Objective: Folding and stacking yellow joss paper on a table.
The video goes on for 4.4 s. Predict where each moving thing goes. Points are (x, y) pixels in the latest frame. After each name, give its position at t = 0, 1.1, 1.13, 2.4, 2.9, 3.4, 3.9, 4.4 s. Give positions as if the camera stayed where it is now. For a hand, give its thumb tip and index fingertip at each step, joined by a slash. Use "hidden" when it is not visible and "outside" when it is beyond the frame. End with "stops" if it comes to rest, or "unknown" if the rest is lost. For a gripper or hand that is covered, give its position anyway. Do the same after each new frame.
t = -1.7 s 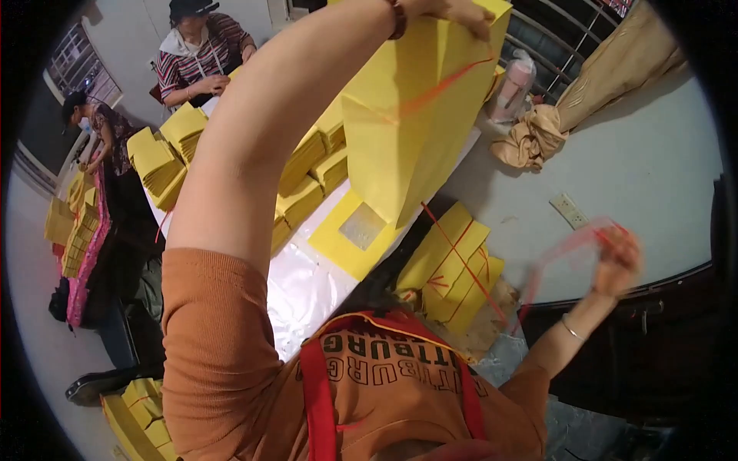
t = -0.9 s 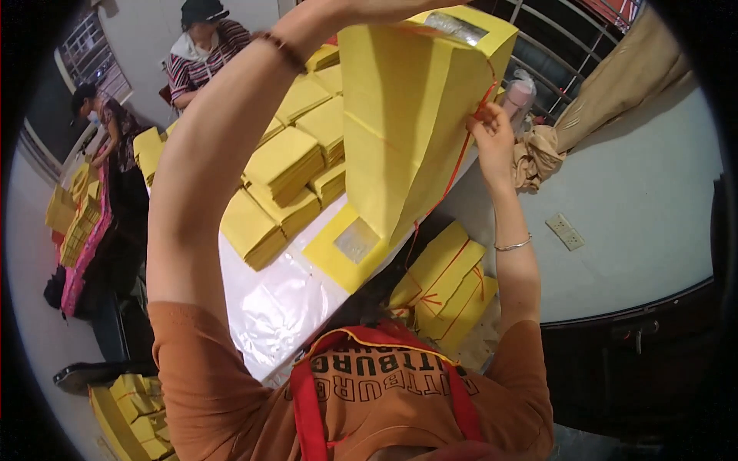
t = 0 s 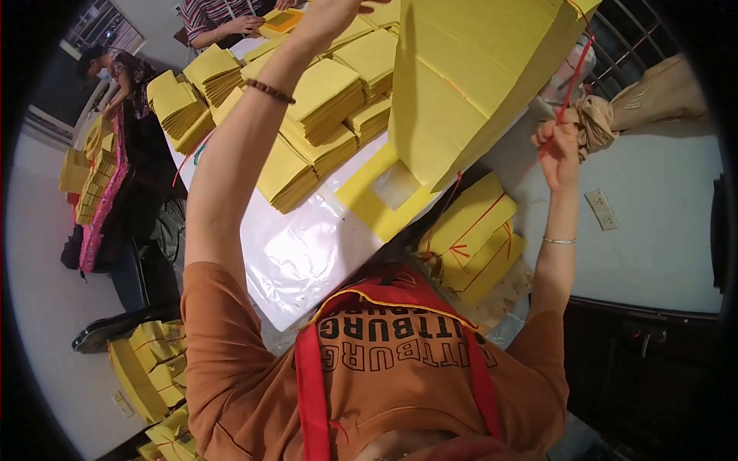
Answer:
red plastic string: (580, 63) (498, 64) stops
left hand: outside (319, 145)/(333, 136) (322, 143)/(335, 134) (460, 82)/(486, 61) (462, 88)/(493, 65) (468, 89)/(507, 99) (469, 86)/(508, 99) (476, 75)/(517, 94)
right hand: (559, 129)/(553, 108) (469, 102)/(536, 142) (469, 100)/(535, 143) (474, 98)/(517, 121) (466, 95)/(511, 120) (467, 91)/(509, 124) (464, 102)/(477, 96) (480, 89)/(471, 76)

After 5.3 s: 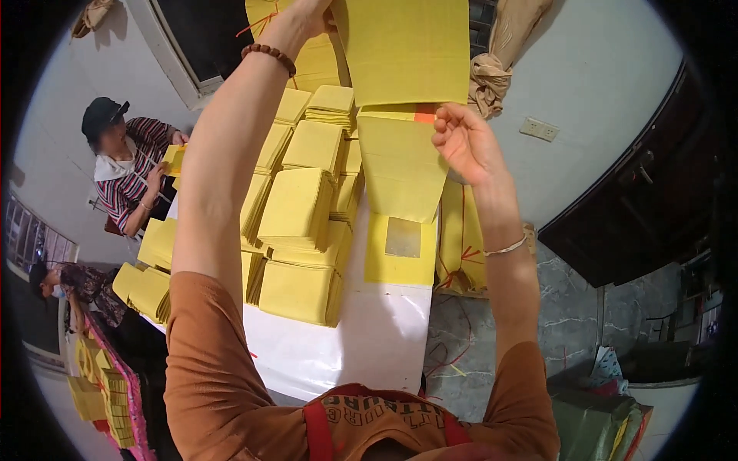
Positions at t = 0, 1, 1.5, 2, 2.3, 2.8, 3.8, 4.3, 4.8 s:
thick stack of yellow joss paper with silver foil: (406, 48) (401, 58) (396, 45) (401, 336) (388, 404) (378, 394) (389, 367) stops
left hand: outside outside outside (259, 341)/(308, 236) (359, 417)/(371, 396) (367, 424)/(372, 408) (329, 364)/(338, 343) (335, 353)/(353, 341) (325, 339)/(335, 330)
right hand: (458, 108)/(449, 109) (464, 62)/(429, 49) (476, 69)/(442, 49) unknown

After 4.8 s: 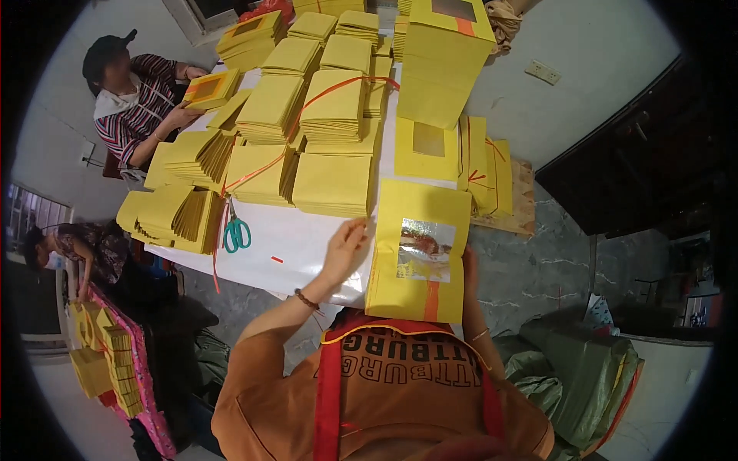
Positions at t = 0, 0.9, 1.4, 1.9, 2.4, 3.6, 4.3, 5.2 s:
red plastic string: (344, 83) (353, 89) (346, 95) (343, 84) (477, 86) outside outside (477, 3)
thick stack of yellow joss paper with silver foil: (420, 251) (382, 278) stops
left hand: (360, 227)/(367, 221) (308, 108)/(305, 102) (309, 109)/(308, 111) (295, 64)/(293, 66) outside outside outside outside
right hand: (467, 249)/(453, 240) (460, 149)/(451, 151) (455, 129)/(443, 139) (453, 115)/(438, 114) (507, 73)/(498, 73) outside (482, 10)/(486, 10) (467, 6)/(459, 3)

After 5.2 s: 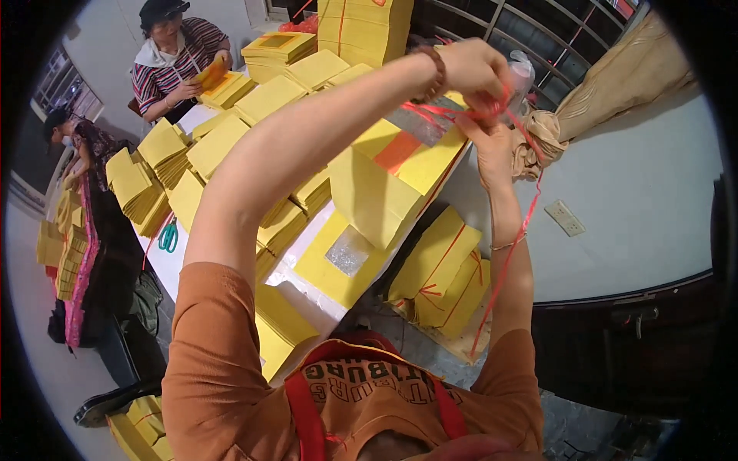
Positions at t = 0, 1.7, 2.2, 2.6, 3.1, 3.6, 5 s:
red plastic string: (484, 113) (466, 115) (462, 116) (457, 125) (397, 139) (396, 166) hidden
left hand: (503, 97)/(506, 94) (463, 112)/(467, 114) (460, 95)/(464, 95) (445, 81)/(454, 69) (296, 106)/(305, 94) (190, 301)/(206, 287) (230, 404)/(255, 397)
right hand: (466, 112)/(461, 103) (472, 113)/(481, 112) (471, 127)/(481, 132) (473, 154)/(474, 167) (464, 271)/(447, 275) (359, 332)/(357, 327) (254, 322)/(244, 300)

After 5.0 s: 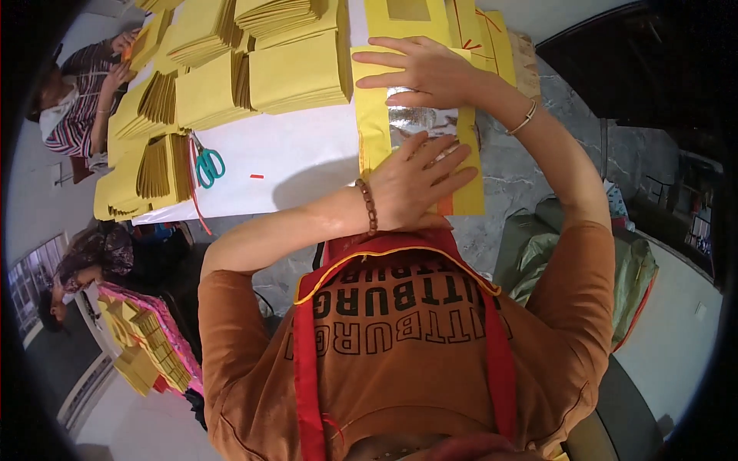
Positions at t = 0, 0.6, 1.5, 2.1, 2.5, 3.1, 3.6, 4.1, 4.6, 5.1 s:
left hand: (444, 225)/(472, 171) (437, 210)/(471, 187) (344, 114)/(348, 90) (347, 123)/(379, 123) (334, 111)/(356, 99) (380, 99)/(336, 70) (421, 215)/(437, 181) (421, 192)/(417, 182) (416, 179)/(409, 176) (414, 177)/(410, 179)
right hand: (392, 97)/(363, 82) (390, 103)/(362, 87) (509, 88)/(486, 64) (478, 126)/(452, 114) (485, 124)/(457, 107) (479, 139)/(488, 100) (466, 169)/(444, 164) (486, 165)/(443, 165) (499, 164)/(443, 165) (503, 167)/(443, 161)

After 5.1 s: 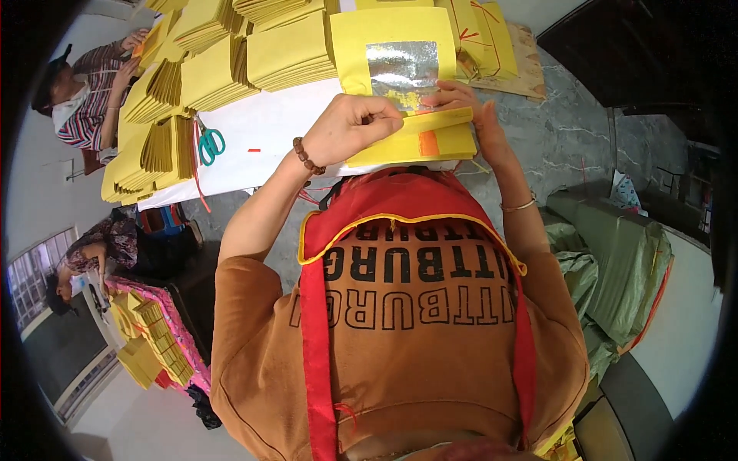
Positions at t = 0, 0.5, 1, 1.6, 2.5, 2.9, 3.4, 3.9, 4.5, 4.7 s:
thin batch of yellow joss paper sheets: (401, 74) (404, 74) (406, 96) (406, 106) (407, 80) (407, 79) (407, 80) (402, 79) stops
left hand: (397, 123)/(395, 129) (383, 127)/(400, 101) (372, 134)/(389, 111) (373, 164)/(387, 145) (377, 124)/(386, 113) (378, 115)/(383, 103) (377, 120)/(367, 95) (373, 109)/(348, 78) (365, 112)/(336, 72) (367, 112)/(339, 77)
right hand: (488, 105)/(429, 113) (446, 123)/(430, 106) (446, 126)/(429, 102) (446, 156)/(431, 135) (444, 114)/(437, 104) (439, 104)/(436, 92) (445, 103)/(449, 73) (442, 104)/(440, 73) stops

